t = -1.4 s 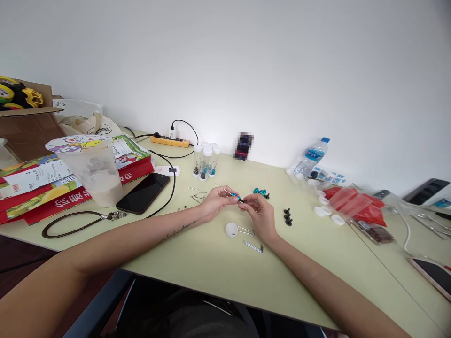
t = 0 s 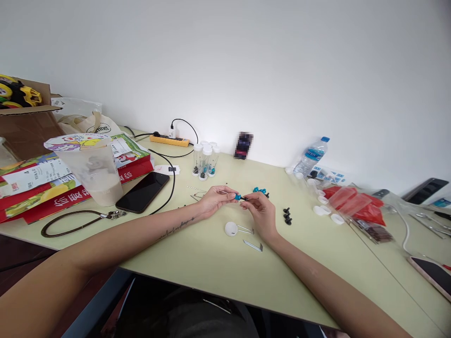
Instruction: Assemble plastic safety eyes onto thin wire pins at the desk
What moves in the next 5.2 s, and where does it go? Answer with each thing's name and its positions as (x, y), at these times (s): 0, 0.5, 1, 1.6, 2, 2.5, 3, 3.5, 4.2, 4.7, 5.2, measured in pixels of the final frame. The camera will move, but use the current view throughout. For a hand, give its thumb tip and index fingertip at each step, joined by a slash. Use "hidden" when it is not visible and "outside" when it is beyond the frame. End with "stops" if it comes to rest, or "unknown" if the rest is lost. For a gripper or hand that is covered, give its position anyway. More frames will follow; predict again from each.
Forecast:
right hand: (245, 202)/(246, 199) (246, 202)/(244, 199) (246, 202)/(246, 200) (248, 199)/(248, 197) (246, 200)/(247, 199) (246, 200)/(246, 203) (250, 197)/(247, 211) (250, 196)/(245, 209) (247, 200)/(244, 195) (248, 198)/(244, 202) (246, 199)/(245, 191)

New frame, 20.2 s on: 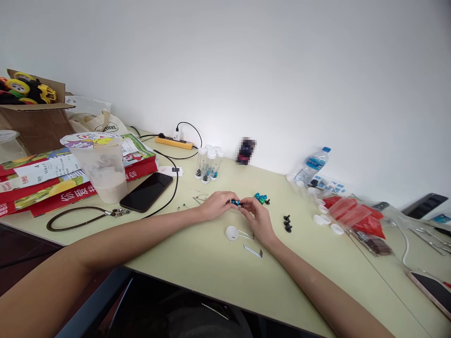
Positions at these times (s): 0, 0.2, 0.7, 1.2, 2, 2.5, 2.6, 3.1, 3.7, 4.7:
right hand: (242, 207)/(241, 202) (244, 204)/(240, 206) (242, 205)/(240, 203) (242, 206)/(240, 204) (243, 204)/(241, 210) (243, 204)/(242, 212) (244, 203)/(242, 214) (242, 205)/(242, 210) stops

